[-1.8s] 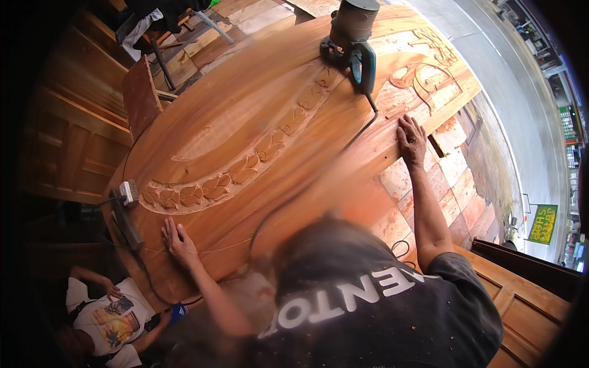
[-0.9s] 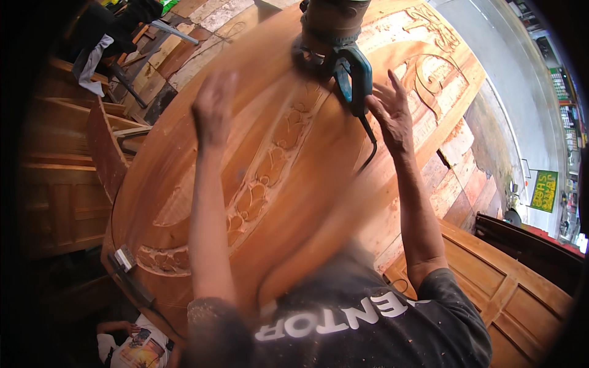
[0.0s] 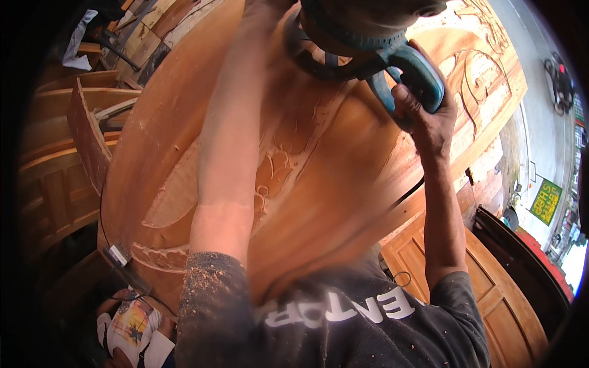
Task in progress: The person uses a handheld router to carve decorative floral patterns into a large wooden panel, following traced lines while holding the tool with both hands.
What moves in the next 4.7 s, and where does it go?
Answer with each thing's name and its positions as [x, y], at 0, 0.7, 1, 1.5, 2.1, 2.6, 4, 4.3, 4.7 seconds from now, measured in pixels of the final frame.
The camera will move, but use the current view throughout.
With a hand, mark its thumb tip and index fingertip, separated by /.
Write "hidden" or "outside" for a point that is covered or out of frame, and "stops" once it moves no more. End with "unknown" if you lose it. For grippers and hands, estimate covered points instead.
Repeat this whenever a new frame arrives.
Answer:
teal and grey corded wood router: [350, 30] [322, 56] [323, 58] [308, 63] [313, 60] [311, 61] [308, 66] [303, 69] [300, 74]
right hand: [390, 87]/[410, 49] [385, 66]/[386, 58] [367, 78]/[381, 47] [367, 92]/[358, 68] [357, 103]/[353, 75] [358, 102]/[359, 91] [355, 105]/[357, 97] [351, 114]/[348, 69] [354, 112]/[358, 104]

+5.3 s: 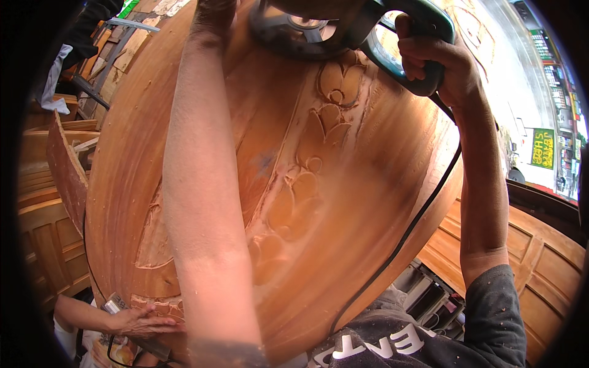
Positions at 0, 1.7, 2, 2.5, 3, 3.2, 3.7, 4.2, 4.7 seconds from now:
teal and grey corded wood router: [329, 19] [318, 31] [319, 33] [316, 37] [314, 43] [313, 44] [310, 50] [305, 55] [304, 58]
right hand: [406, 43]/[403, 37] [405, 61]/[395, 48] [406, 66]/[396, 49] [403, 69]/[393, 54] [402, 77]/[393, 61] [401, 80]/[393, 63] [402, 85]/[389, 65] [397, 88]/[391, 74] [396, 95]/[388, 76]

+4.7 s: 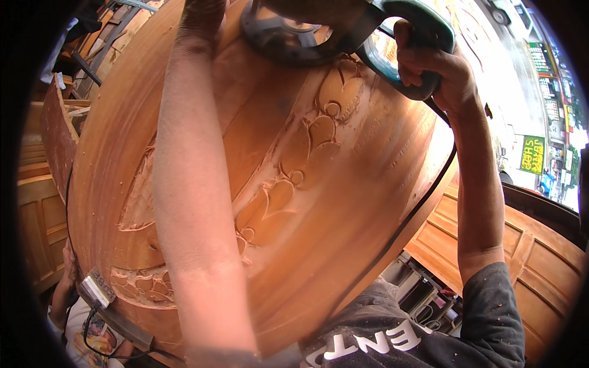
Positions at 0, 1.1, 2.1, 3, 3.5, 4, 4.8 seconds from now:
teal and grey corded wood router: [324, 21] [315, 27] [309, 36] [301, 44] [302, 46] [297, 51] [289, 59]
right hand: [406, 56]/[398, 43] [403, 65]/[392, 51] [400, 77]/[388, 57] [398, 83]/[387, 66] [398, 86]/[388, 67] [393, 92]/[384, 74] [394, 92]/[384, 76]

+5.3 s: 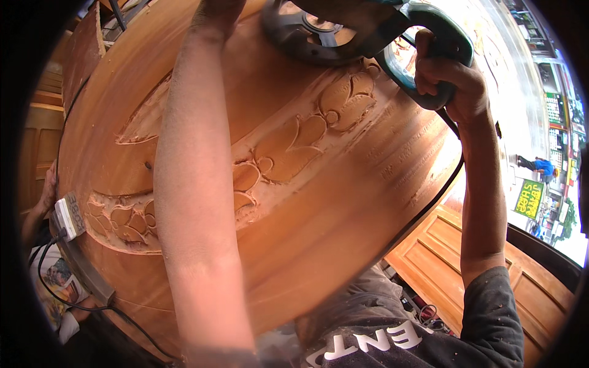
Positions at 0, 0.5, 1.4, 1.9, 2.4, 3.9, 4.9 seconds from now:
teal and grey corded wood router: [341, 23] [340, 24] [335, 29] [332, 32] [334, 37] [320, 42] [309, 52]
right hand: [426, 64]/[418, 53] [425, 68]/[417, 58] [423, 75]/[412, 59] [421, 75]/[410, 61] [420, 79]/[409, 61] [415, 87]/[402, 66] [406, 93]/[398, 77]

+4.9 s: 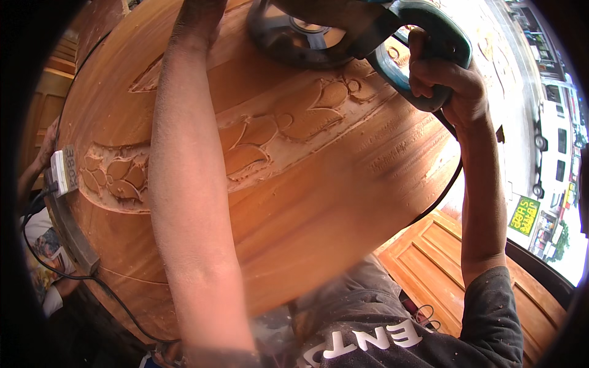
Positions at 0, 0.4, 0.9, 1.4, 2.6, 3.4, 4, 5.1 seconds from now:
teal and grey corded wood router: [332, 23] [328, 25] [324, 27] [319, 29] [304, 35] [293, 36] [282, 39] [266, 44]
right hand: [421, 69]/[412, 56] [419, 69]/[410, 54] [415, 70]/[405, 55] [414, 71]/[403, 55] [401, 72]/[392, 56] [393, 68]/[377, 48] [384, 71]/[377, 59] [370, 75]/[357, 55]

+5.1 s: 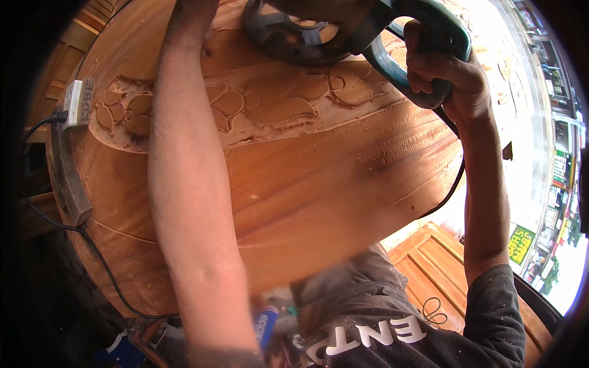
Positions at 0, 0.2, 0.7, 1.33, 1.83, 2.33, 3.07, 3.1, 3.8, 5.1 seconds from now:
teal and grey corded wood router: [329, 19] [328, 21] [320, 20] [316, 18] [309, 17] [305, 16] [294, 12] [295, 12] [286, 14] [266, 15]
right hand: [420, 61]/[408, 45] [418, 63]/[406, 42] [412, 60]/[399, 41] [407, 59]/[394, 38] [402, 58]/[390, 38] [395, 54]/[386, 34] [384, 50]/[374, 30] [384, 51]/[374, 31] [373, 47]/[365, 30] [371, 55]/[363, 35]

